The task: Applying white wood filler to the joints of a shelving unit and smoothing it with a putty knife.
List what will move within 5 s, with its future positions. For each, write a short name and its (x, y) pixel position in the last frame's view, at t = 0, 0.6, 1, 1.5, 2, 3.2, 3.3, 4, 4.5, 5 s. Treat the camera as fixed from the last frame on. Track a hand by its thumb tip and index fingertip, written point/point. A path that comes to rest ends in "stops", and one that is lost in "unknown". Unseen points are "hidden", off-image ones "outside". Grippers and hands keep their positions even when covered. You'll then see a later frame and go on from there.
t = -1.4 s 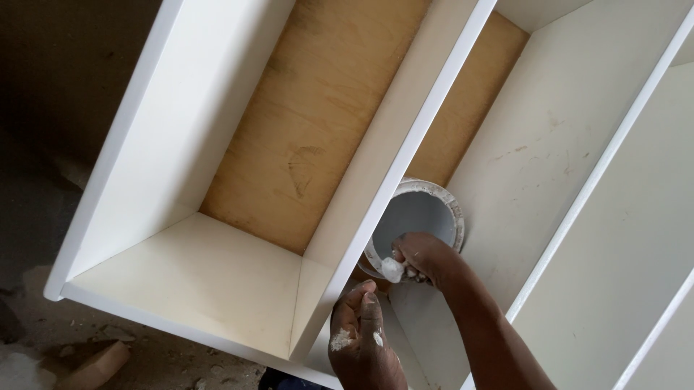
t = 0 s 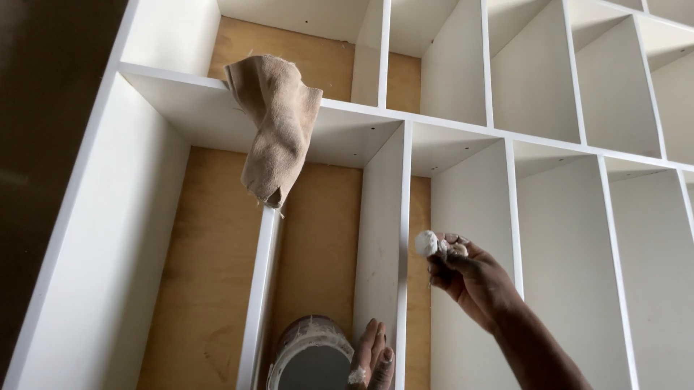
small cloth wad coated in white filler: (432, 244) (413, 200) (414, 286) (425, 104) (411, 296) (398, 104) (388, 121) (411, 110) (407, 196) (382, 100)
right hand: (441, 254)/(437, 243) (411, 201)/(408, 196) (436, 298)/(407, 280) (437, 110)/(422, 108) (415, 267)/(405, 283) (406, 112)/(402, 111) (395, 136)/(390, 130) (419, 115)/(413, 120) (424, 194)/(404, 199) (391, 110)/(386, 106)

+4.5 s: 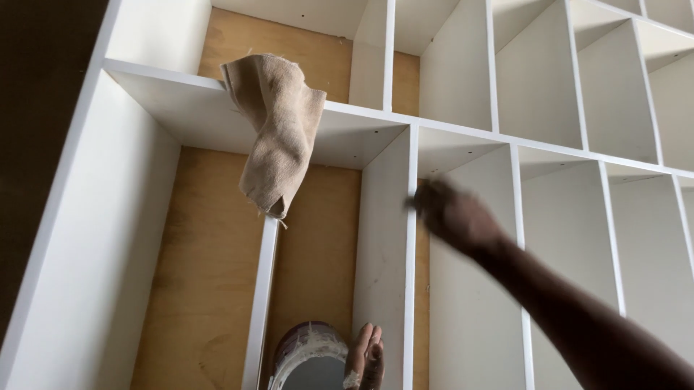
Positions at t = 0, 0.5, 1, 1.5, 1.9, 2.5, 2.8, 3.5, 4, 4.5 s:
small cloth wad coated in white filler: (414, 202) (388, 100) (417, 120) (413, 274) outside (415, 372) outside outside outside outside
left hand: (376, 348)/(368, 327) (378, 346)/(371, 321) (376, 351)/(370, 329) (356, 369)/(352, 353) outside outside outside outside outside outside
right hand: (432, 200)/(411, 205) (397, 111)/(391, 107) (420, 125)/(421, 127) (411, 280)/(407, 286) outside (414, 386)/(411, 389) outside outside outside outside

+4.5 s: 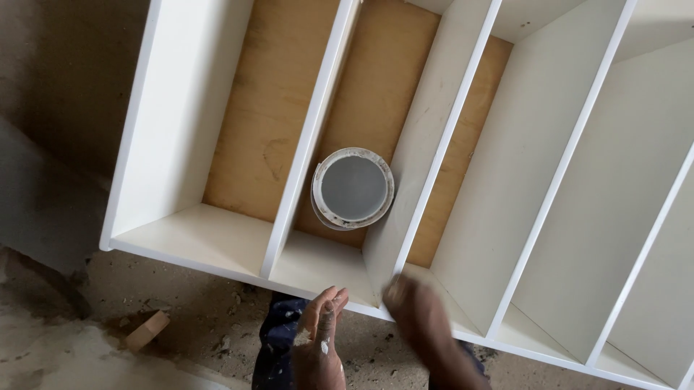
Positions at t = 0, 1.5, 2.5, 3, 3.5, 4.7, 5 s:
small cloth wad coated in white filler: (391, 291) (398, 326) (404, 301) (396, 273) (455, 310) hidden hidden
left hand: (327, 302)/(335, 288) (347, 332)/(354, 322) (367, 325)/(369, 310) (351, 319)/(355, 300) unknown
right hand: (393, 282)/(396, 300) (392, 320)/(399, 333) (415, 308)/(412, 305) (397, 275)/(390, 277) (461, 331)/(455, 318) unknown

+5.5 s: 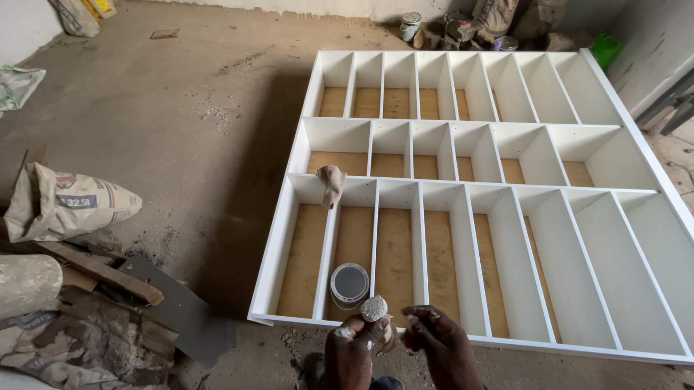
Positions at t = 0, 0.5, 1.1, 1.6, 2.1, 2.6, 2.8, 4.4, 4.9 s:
small cloth wad coated in white filler: (375, 312) (389, 331) (333, 322) (288, 306) (159, 259) (98, 208) (99, 185) hidden hidden
left hand: (386, 322)/(385, 315) (395, 348)/(392, 325) (338, 334)/(340, 333) (292, 325)/(299, 314) (163, 265)/(166, 269) (96, 213)/(103, 208) (100, 190)/(104, 189) unknown
right hand: (409, 324)/(403, 319) (436, 322)/(420, 331) (428, 332)/(433, 369) (327, 304)/(339, 345) (199, 235)/(197, 262) (146, 194)/(146, 185) (134, 172)/(136, 174) outside outside

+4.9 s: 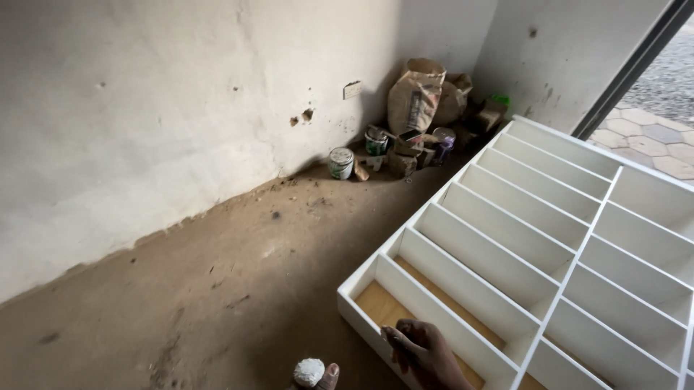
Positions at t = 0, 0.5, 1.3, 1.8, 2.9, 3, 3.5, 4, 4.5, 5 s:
small cloth wad coated in white filler: hidden (280, 258) (277, 136) (281, 98) (292, 102) (290, 112) (271, 143) (279, 145) (292, 150) (284, 149)
right hand: (381, 327)/(397, 355) (317, 208)/(319, 226) (314, 126)/(309, 139) (317, 95)/(309, 105) (297, 124)/(285, 129) (287, 130)/(280, 133) (247, 147)/(259, 154) (260, 143)/(260, 143) (267, 150)/(263, 164) (267, 165)/(269, 163)

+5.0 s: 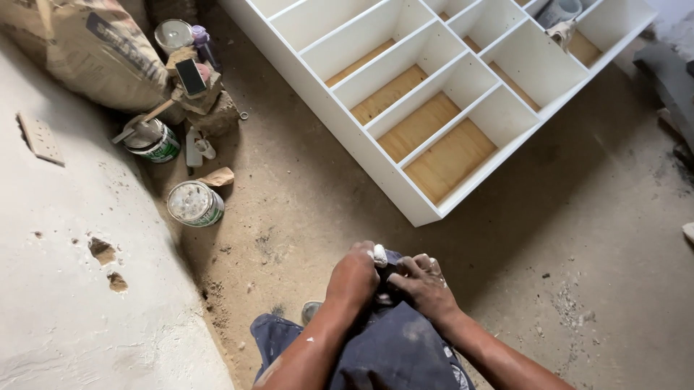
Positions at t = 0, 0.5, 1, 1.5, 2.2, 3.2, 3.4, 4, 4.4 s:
small cloth wad coated in white filler: (380, 256) (378, 253) (372, 251) (381, 267) (373, 268) (372, 272) (375, 276) (362, 247) (366, 239)
left hand: (370, 260)/(372, 259) (372, 263)/(377, 259) (368, 267)/(377, 258) (379, 284)/(397, 275) (374, 281)/(387, 274) (376, 287)/(385, 279) (363, 294)/(383, 286) (358, 264)/(360, 267) (362, 255)/(375, 250)
right hand: (392, 290)/(395, 285) (394, 270)/(403, 280) (426, 250)/(422, 261) (429, 250)/(422, 257) (413, 257)/(414, 259) (426, 229)/(426, 238) (430, 224)/(431, 235) (386, 287)/(374, 278) (385, 281)/(391, 283)

